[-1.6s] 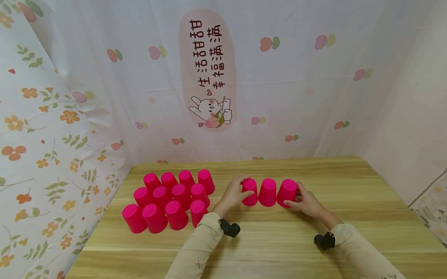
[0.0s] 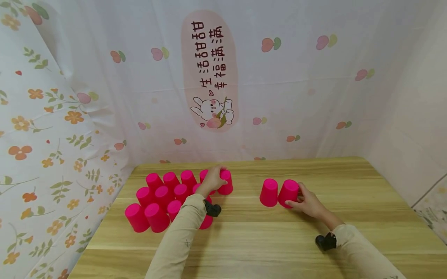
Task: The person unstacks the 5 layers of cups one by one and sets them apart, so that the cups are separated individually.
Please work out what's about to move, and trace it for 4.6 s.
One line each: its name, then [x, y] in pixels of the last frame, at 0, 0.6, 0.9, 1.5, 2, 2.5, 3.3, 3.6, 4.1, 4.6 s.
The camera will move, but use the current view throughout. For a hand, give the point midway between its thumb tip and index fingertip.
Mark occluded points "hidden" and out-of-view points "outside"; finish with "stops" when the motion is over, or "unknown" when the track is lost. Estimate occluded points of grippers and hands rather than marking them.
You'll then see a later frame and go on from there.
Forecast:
pink plastic cup: [269, 192] [269, 192] [269, 192] [269, 192] [269, 192] [269, 192] [246, 190] [227, 193] [220, 198] [220, 198]
left hand: [229, 175] [227, 176] [231, 170] [260, 176] [276, 187] [275, 188] [252, 185] [233, 189] [224, 193] [224, 193]

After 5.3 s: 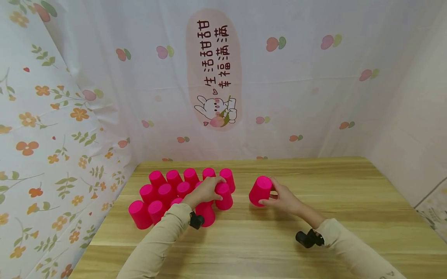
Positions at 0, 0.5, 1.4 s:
pink plastic cup: [261, 191] [231, 214] [223, 215]
right hand: [263, 193] [232, 216] [224, 218]

